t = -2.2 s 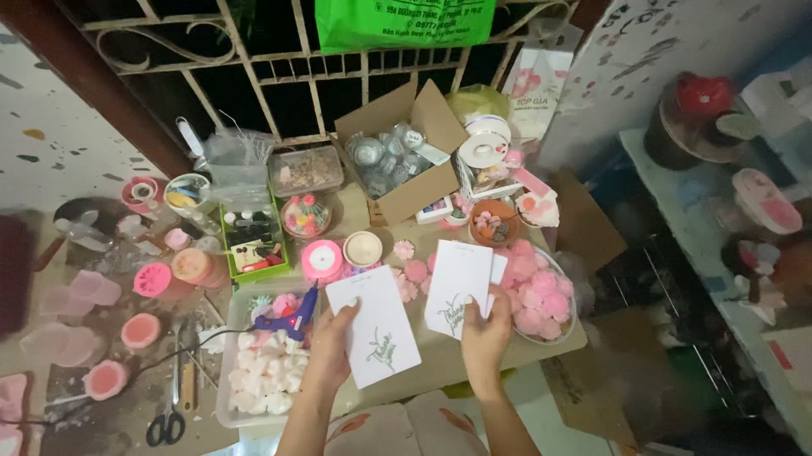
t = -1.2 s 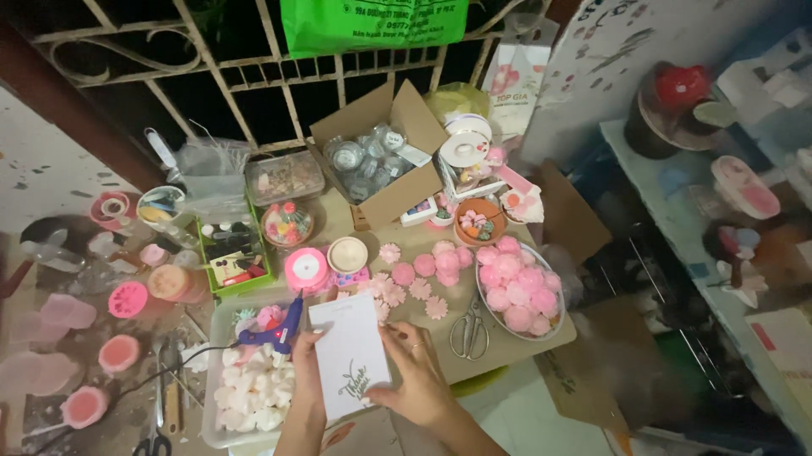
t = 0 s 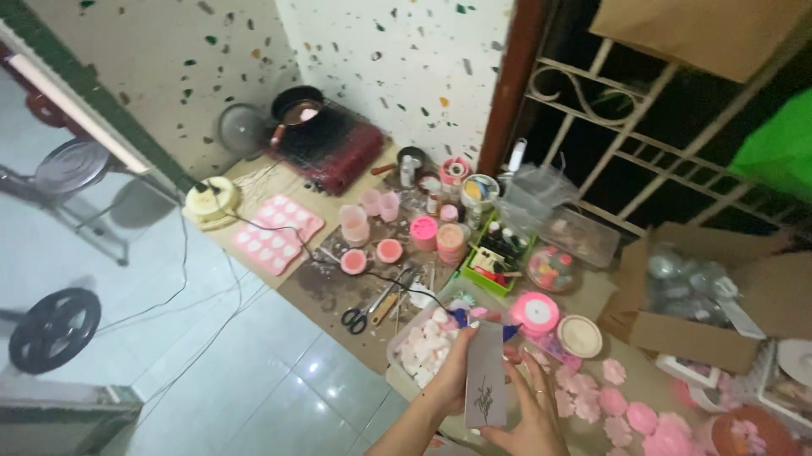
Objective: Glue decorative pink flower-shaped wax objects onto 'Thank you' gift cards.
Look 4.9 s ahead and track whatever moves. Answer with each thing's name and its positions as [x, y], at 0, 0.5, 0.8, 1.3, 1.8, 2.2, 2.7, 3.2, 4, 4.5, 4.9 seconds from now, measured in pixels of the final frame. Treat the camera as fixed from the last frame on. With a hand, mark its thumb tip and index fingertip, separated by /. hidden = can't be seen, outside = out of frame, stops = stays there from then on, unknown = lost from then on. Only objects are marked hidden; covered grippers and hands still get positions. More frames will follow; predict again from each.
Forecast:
stack of white Thank you cards: [486, 375] [463, 353] [467, 355] [518, 362] [519, 344] [505, 349] [507, 355] [508, 361] [506, 367] [516, 368] [512, 375]
handful of small pink wax pieces: [739, 435] [739, 435] [739, 435] [739, 435] [739, 435] [739, 435] [739, 435] [740, 432] [752, 442] [759, 449] [757, 451]
left hand: [471, 325]/[499, 319] [432, 305]/[458, 300] [441, 310]/[468, 301] [511, 358]/[535, 367] [523, 341]/[539, 341] [511, 345]/[522, 338] [514, 349]/[527, 346] [517, 355]/[526, 349] [516, 360]/[523, 355] [525, 359]/[533, 355] [520, 370]/[531, 366]
right hand: [484, 431]/[507, 356] [495, 401]/[489, 374] [498, 402]/[489, 392] [533, 429]/[527, 418] outside [704, 425]/[711, 438] outside/[773, 441] [738, 437]/[744, 432] [748, 433]/[754, 442] outside [731, 436]/[748, 451]

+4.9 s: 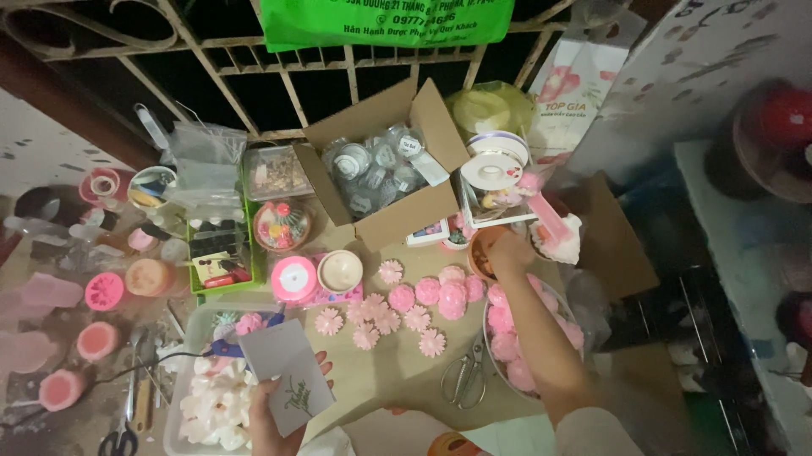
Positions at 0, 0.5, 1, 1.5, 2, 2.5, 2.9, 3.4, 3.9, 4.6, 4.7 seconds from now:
stack of white Thank you cards: [287, 375] [349, 382] [331, 369] stops
handful of small pink wax pieces: [494, 253] [487, 262] [480, 273] [421, 321] [423, 317] [417, 310] [411, 300] [389, 308] [351, 299] [138, 304] [78, 307]
left hand: [274, 379]/[301, 349] [335, 395]/[341, 386] [346, 353]/[346, 339] [415, 294]/[430, 292] [410, 295]/[440, 284] [406, 289]/[434, 276] [393, 276]/[429, 262] [370, 284]/[406, 265] [336, 286]/[357, 268] [125, 290]/[138, 276] [67, 294]/[81, 279]
right hand: [487, 245]/[502, 245] [491, 228]/[502, 231] [487, 263]/[468, 268] [428, 327]/[425, 303] [544, 236]/[564, 214] [541, 243]/[544, 229] [545, 234]/[553, 233] [556, 246]/[562, 247] [412, 295]/[404, 277] [246, 318]/[237, 298] [233, 319]/[226, 301]

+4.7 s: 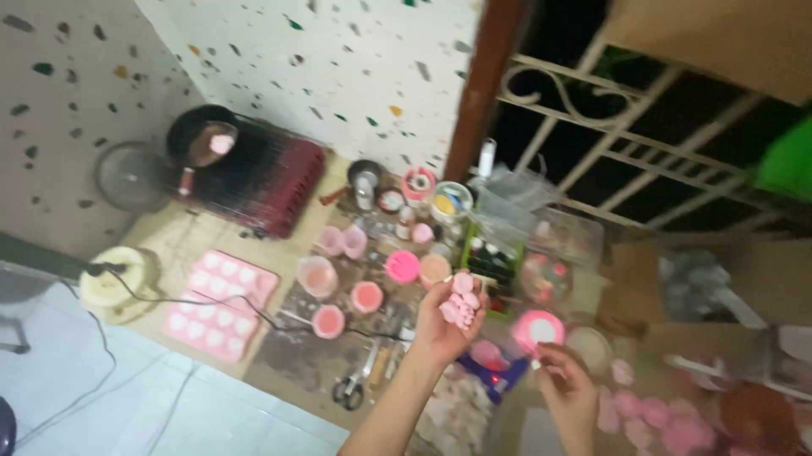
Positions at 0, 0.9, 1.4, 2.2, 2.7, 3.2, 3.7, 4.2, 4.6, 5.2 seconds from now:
small black pan with wooden handle: [364, 176] [364, 176] [364, 176] [385, 171] [313, 167] [309, 274] [305, 275] [408, 303] [519, 369] [598, 384]
handful of small pink wax pieces: [461, 301] [297, 240] [287, 235] [237, 322] [233, 287] [253, 251] [301, 276] [405, 304] [514, 371] [596, 385]
left hand: [447, 283]/[464, 277] [281, 225]/[297, 215] [271, 219]/[284, 212] [215, 311]/[225, 307] [215, 275]/[226, 266] [222, 241]/[251, 229] [189, 268]/[232, 267] [366, 346]/[378, 341] [509, 427]/[512, 429] [590, 425]/[597, 439]
right hand: [541, 372]/[542, 352] [481, 354]/[486, 340] [431, 313]/[432, 309] [362, 192]/[358, 194] [330, 209]/[326, 211] [334, 323]/[334, 311] [334, 339]/[333, 323] [413, 388]/[414, 365] [514, 454]/[505, 436] outside

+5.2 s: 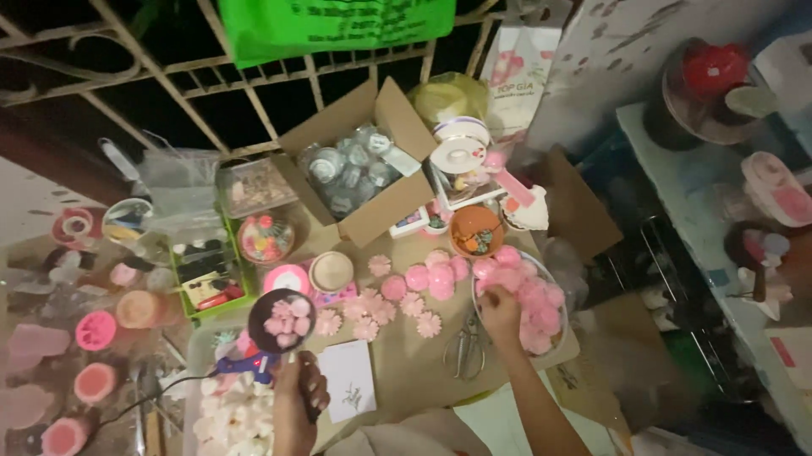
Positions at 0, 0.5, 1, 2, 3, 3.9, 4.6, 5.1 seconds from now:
small black pan with wooden handle: [282, 320] [310, 307] [329, 296] [338, 301] [340, 314] [353, 311] [347, 311] [328, 320]
handful of small pink wax pieces: [287, 320] [306, 315] [323, 308] [332, 310] [335, 319] [347, 318] [341, 323] [327, 330]
white shell-shaped dish: [527, 209] [527, 209] [531, 202] [533, 221] [541, 230] [529, 213] stops
left hand: [296, 357]/[313, 361] [312, 343]/[330, 351] [327, 333]/[344, 344] [335, 341]/[351, 349] [337, 346]/[351, 356] [355, 352]/[364, 353] [356, 356]/[364, 355] [342, 363]/[350, 358]
right hand: [483, 296]/[483, 291] [517, 211]/[524, 211] [512, 200]/[519, 196] [553, 239]/[547, 249] [548, 252]/[534, 262] [534, 231]/[532, 235] [498, 239]/[498, 241] [501, 237]/[508, 244]

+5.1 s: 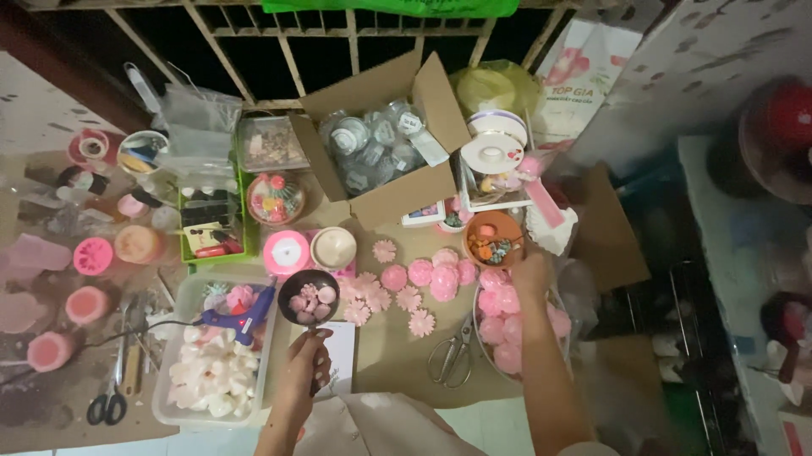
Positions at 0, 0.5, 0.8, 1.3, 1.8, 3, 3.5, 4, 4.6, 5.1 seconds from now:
small black pan with wooden handle: [310, 298] [303, 309] [297, 311] [298, 308] [299, 310] [297, 307] [280, 326] [280, 216] [275, 146] [275, 142]
handful of small pink wax pieces: [312, 301] [307, 313] [301, 315] [302, 312] [302, 314] [300, 311] [284, 330] [283, 220] [282, 151] [282, 147]
small white cup of colored wax pieces: [453, 218] [453, 218] [453, 218] [455, 218] [456, 216] [445, 299] [397, 351] stops
small white box with picture: [424, 214] [424, 214] [424, 214] [424, 214] [424, 214] [424, 214] [424, 214] [416, 235] [434, 207] [422, 204]
left hand: [319, 338]/[329, 335] [317, 348]/[326, 347] [311, 351]/[321, 348] [312, 344]/[321, 345] [312, 346]/[321, 346] [310, 344]/[319, 343] [295, 363]/[303, 360] [334, 245]/[323, 248] [332, 157]/[326, 168] [327, 154]/[319, 166]
right hand: [518, 245]/[524, 254] [450, 239]/[458, 223] [456, 235]/[460, 229] [449, 237]/[448, 234] [429, 220]/[455, 223] [449, 328]/[448, 317] [414, 353]/[416, 350] [423, 247]/[438, 247] [441, 218]/[439, 221] [400, 202]/[396, 214]

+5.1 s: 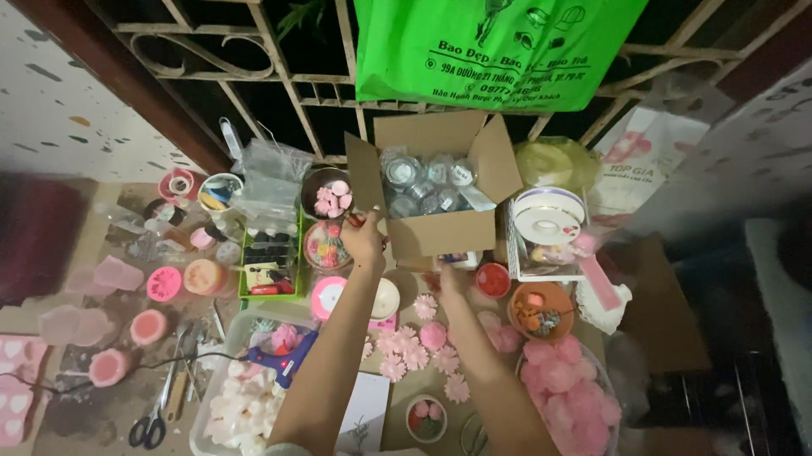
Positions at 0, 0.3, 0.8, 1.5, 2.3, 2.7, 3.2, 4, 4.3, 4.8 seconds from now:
small black pan with wooden handle: [327, 194] [317, 195] [329, 191] [346, 322] [352, 360] [359, 373] [362, 379] [363, 383] [376, 380] [353, 384]
handful of small pink wax pieces: [332, 199] [324, 198] [334, 195] [349, 323] [350, 361] [356, 375] [359, 381] [359, 386] [372, 381] [352, 385]
left hand: [373, 208]/[365, 219] [365, 206]/[361, 211] [377, 212]/[364, 221] [337, 362]/[351, 378] [338, 402]/[348, 421] [342, 415]/[350, 431] [345, 418]/[352, 433] [346, 420]/[352, 436] [357, 417]/[363, 431] [338, 421]/[346, 438]
right hand: [437, 254]/[432, 265] [441, 254]/[438, 263] [433, 288]/[436, 284] [475, 283]/[480, 279] [432, 407]/[424, 391] [428, 402]/[424, 395] [432, 411]/[430, 396] [412, 396]/[424, 395] [426, 370]/[427, 372] [405, 429]/[429, 386]

